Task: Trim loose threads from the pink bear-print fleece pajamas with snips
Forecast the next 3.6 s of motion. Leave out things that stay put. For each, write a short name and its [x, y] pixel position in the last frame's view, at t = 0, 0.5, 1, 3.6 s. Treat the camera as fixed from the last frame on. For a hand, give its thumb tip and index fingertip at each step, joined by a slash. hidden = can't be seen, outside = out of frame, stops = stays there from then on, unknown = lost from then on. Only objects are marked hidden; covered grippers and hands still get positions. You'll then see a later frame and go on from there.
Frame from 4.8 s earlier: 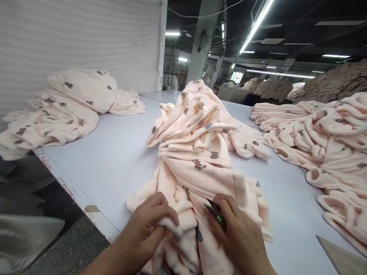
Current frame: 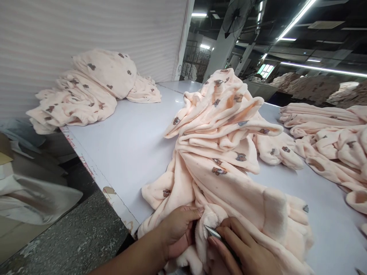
green-handled thread snips: hidden [319, 272] outside [295, 241]
pink bear-print fleece pajamas: [217, 205] [221, 212] [221, 216] [217, 215]
left hand: [212, 212]/[215, 224] [161, 199]/[168, 199] outside/[255, 270] [216, 261]/[223, 270]

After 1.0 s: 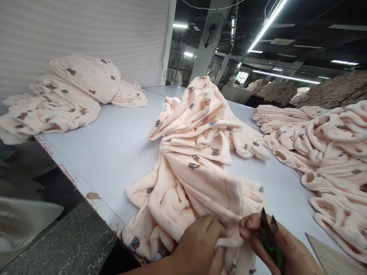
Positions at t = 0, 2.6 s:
green-handled thread snips: [271, 241] [247, 209]
left hand: [224, 249]/[224, 242] [189, 236]/[194, 242]
right hand: [272, 227]/[249, 228] [232, 202]/[235, 192]

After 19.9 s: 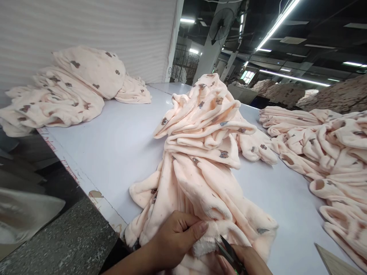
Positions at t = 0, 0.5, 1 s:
left hand: [207, 224]/[204, 253] [208, 226]/[192, 249] [215, 268]/[211, 272]

